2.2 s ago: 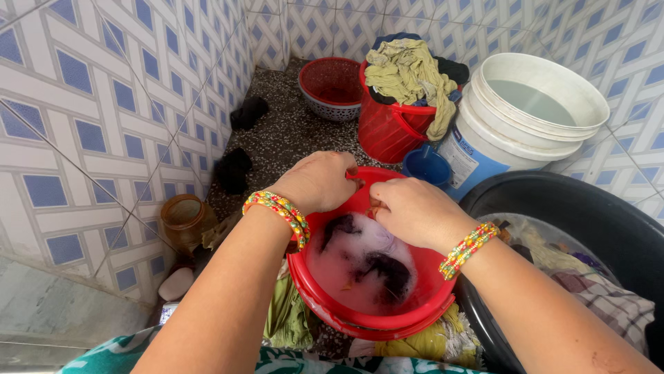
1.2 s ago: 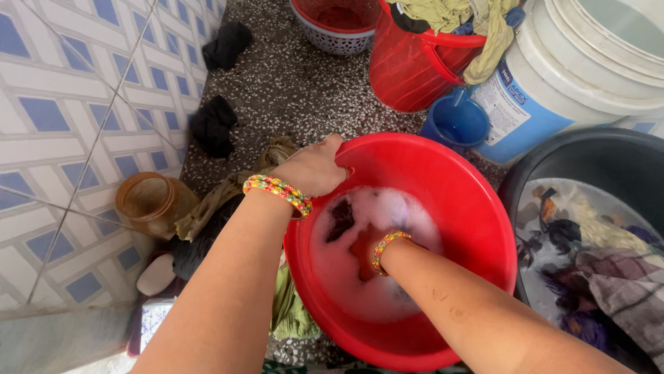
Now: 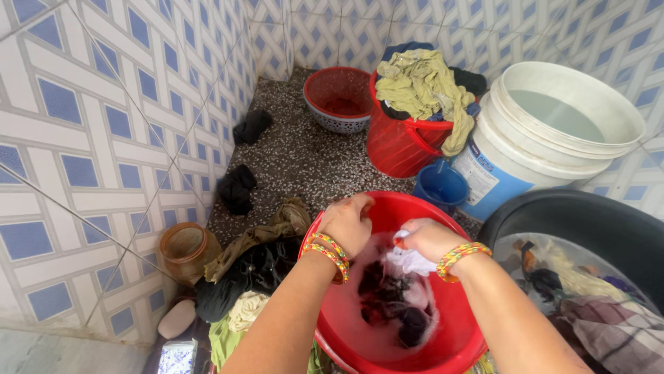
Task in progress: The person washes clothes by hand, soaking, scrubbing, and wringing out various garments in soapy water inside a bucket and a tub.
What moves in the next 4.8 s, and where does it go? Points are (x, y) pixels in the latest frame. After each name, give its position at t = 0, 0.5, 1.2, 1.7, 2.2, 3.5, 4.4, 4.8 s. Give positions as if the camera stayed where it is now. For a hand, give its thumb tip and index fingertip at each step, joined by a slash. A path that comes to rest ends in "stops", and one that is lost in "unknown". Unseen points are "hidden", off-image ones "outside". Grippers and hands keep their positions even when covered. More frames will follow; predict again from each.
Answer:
red plastic bucket: (392, 283) (389, 281) (389, 281) (389, 281) (389, 281) (400, 280) (385, 282) (357, 273)
small white cloth: (410, 262) (487, 208) (450, 231) (387, 235) (375, 251) (346, 269) (365, 253) (365, 253)
small black garment: (392, 306) (392, 306) (392, 306) (392, 306) (392, 306) (362, 318) (377, 303) (377, 303)
left hand: (363, 217)/(370, 203) (394, 270)/(402, 255) (415, 263)/(412, 242) (390, 172)/(387, 186) (356, 219)/(353, 216) (348, 209)/(340, 200) (344, 210)/(333, 194) (328, 211)/(320, 184)
right hand: (400, 243)/(396, 245) (581, 140)/(557, 140) (502, 165)/(493, 163) (371, 278)/(372, 239) (374, 253)/(369, 241) (393, 324)/(387, 313) (376, 261)/(374, 248) (515, 226)/(515, 226)

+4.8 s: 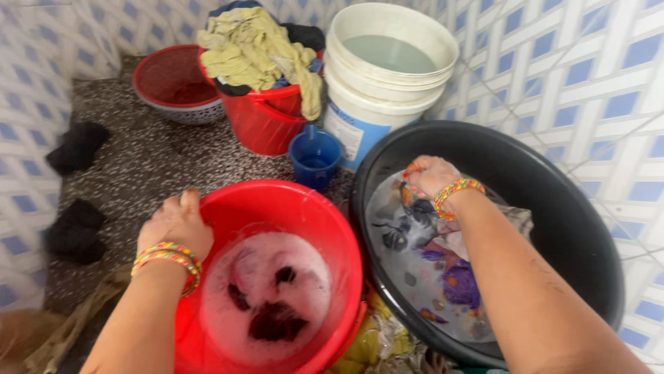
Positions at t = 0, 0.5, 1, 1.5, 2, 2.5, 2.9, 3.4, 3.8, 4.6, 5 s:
red plastic bucket: (265, 280) (259, 275) (270, 274) (305, 273) (319, 271) (334, 267) (326, 251) (175, 176) (118, 172) (137, 182) (137, 182)
maroon and white plaid cloth: (510, 223) (476, 235) (418, 111) (297, 268) (289, 284) (300, 265) (271, 264) (162, 186) hidden hidden hidden
cream cloth: (460, 206) (460, 206) (460, 206) (460, 206) (460, 206) (460, 206) (460, 206) (460, 206) (460, 206) (460, 206) (447, 217)
left hand: (208, 225)/(189, 195) (227, 237)/(196, 184) (231, 217)/(204, 176) (241, 219)/(244, 189) (244, 209)/(236, 179) (251, 206)/(249, 194) (225, 215)/(203, 213) (103, 215)/(102, 224) (154, 172)/(105, 176) (364, 229)/(359, 213) (351, 228)/(352, 201)
right hand: (407, 177)/(408, 176) (491, 250)/(497, 249) (484, 73)/(473, 76) (310, 201)/(303, 200) (297, 305)/(262, 283) (296, 301)/(282, 290) (266, 270)/(263, 263) (253, 199)/(244, 193) (358, 195)/(349, 187) (497, 248)/(491, 233) (470, 251)/(468, 238)

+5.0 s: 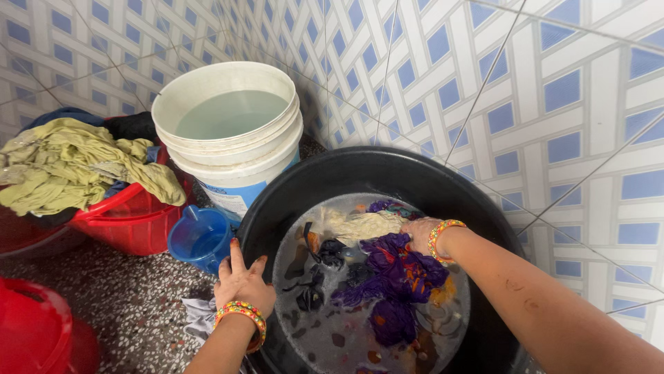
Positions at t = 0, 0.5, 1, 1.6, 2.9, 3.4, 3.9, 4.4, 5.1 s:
orange and yellow garment: (443, 293) (443, 293) (443, 293) (382, 244) (453, 230) (375, 253) (368, 265) (355, 263) (368, 263)
cream cloth: (368, 225) (339, 239) (319, 285) (338, 328) stops
purple patterned garment: (396, 280) (381, 294) (374, 298) (393, 327) stops
left hand: (269, 285)/(264, 254) (269, 283)/(259, 263) (276, 291)/(277, 263) (325, 335)/(326, 311) (349, 202)/(354, 195) (317, 251)/(310, 229) (327, 334)/(341, 271) (299, 288)/(304, 269) (341, 293)/(319, 254)
right hand: (408, 247)/(404, 233) (344, 285)/(345, 257) outside/(323, 351) (398, 249)/(413, 220) (561, 101)/(544, 105) (418, 230)/(418, 216) (389, 283)/(374, 260) (374, 249)/(376, 241) (374, 244)/(369, 231)

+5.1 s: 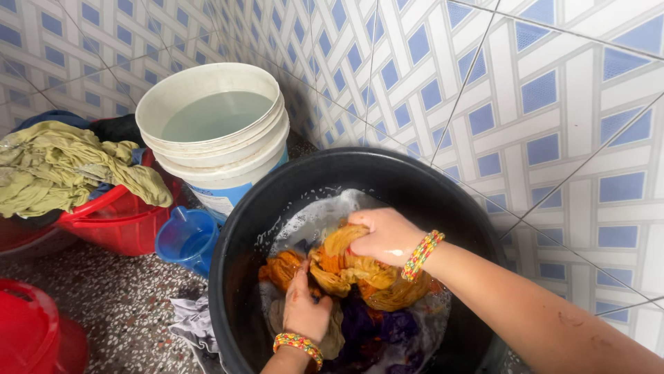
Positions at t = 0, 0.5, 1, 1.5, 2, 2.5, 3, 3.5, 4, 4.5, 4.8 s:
orange and yellow garment: (348, 268) (395, 232) (363, 280) (367, 275) (323, 256) (299, 229) (316, 263) (326, 280) (325, 250) (280, 248) (336, 261)
blue floral cloth: hidden hidden hidden hidden hidden hidden hidden hidden hidden (393, 235) (407, 240)
left hand: (327, 297)/(305, 258) (302, 239)/(296, 232) (349, 256)/(357, 256) (300, 259)/(333, 266) (272, 224)/(302, 213) (211, 188)/(250, 171) (326, 243)/(332, 236) (308, 256)/(323, 248) (281, 232)/(309, 216) (213, 228)/(238, 214) (252, 265)/(249, 262)
right hand: (353, 249)/(350, 236) (466, 142)/(459, 111) (298, 373)/(310, 347) (303, 323)/(319, 321) (386, 281)/(370, 251) (376, 220)/(365, 207) (317, 281)/(297, 241) (331, 261)/(346, 231) (327, 297)/(321, 264) (406, 194)/(381, 179) (444, 167)/(426, 149)

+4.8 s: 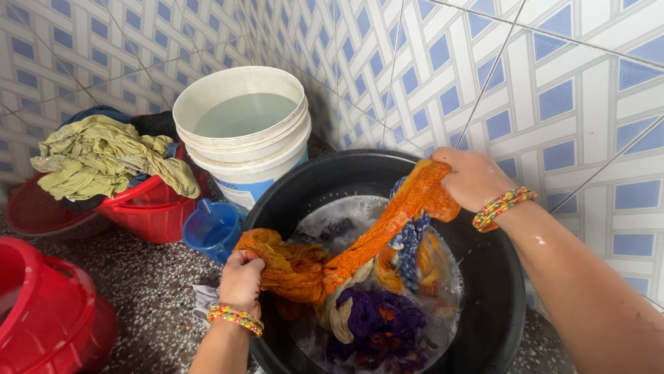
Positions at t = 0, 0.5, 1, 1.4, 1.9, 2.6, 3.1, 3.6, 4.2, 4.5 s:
orange and yellow garment: (342, 260) (382, 237) (338, 221) (321, 244) (333, 247) (334, 244) (335, 257) (329, 254) (327, 254) (345, 248)
cream cloth: (340, 306) (340, 306) (340, 306) (340, 306) (340, 306) (340, 306) (342, 326) (345, 342) stops
blue floral cloth: (410, 241) (389, 235) (389, 235) (389, 235) (389, 235) (389, 235) (383, 301) (397, 336) stops
left hand: (263, 259)/(260, 256) (320, 265)/(286, 226) (304, 190)/(299, 185) (359, 246)/(352, 234) (331, 289)/(339, 282) (317, 279)/(314, 272) outside (299, 271)/(294, 239) (316, 292)/(312, 269) (329, 281)/(317, 250)
right hand: (449, 176)/(433, 159) (470, 118)/(456, 96) (390, 170)/(387, 142) (374, 274)/(376, 254) (431, 188)/(432, 196) (376, 275)/(385, 262) (376, 361)/(374, 356) (354, 253)/(361, 229) (381, 256)/(383, 255) (386, 204)/(399, 206)

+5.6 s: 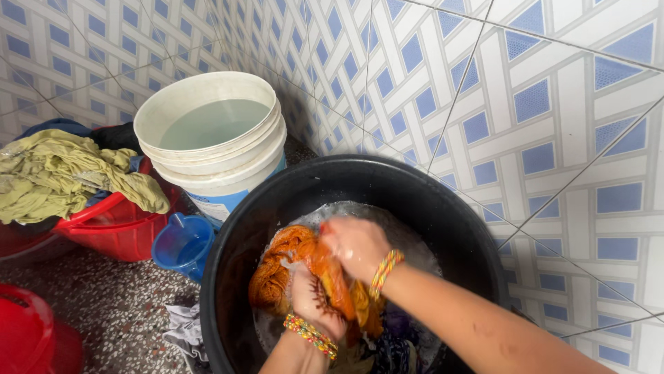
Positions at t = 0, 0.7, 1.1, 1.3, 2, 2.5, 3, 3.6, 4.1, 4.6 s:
orange and yellow garment: (311, 270) (317, 247) (318, 255) (317, 249) (349, 259) (277, 253) (289, 243) (335, 239) (322, 242) (244, 265)
left hand: (310, 251)/(342, 245) (300, 276)/(291, 243) (299, 313)/(297, 284) (300, 313)/(293, 283) (383, 282)/(351, 223) (295, 249)/(280, 230) (256, 218)/(277, 206) (264, 247)/(314, 229) (259, 234)/(308, 213) (219, 249)/(265, 227)
right hand: (325, 235)/(333, 234) (344, 297)/(321, 262) (379, 262)/(367, 244) (353, 262)/(357, 252) (361, 229)/(341, 218) (326, 338)/(338, 251) (314, 254)/(332, 233) (360, 199)/(343, 201) (346, 205)/(320, 209) (326, 310)/(318, 245)

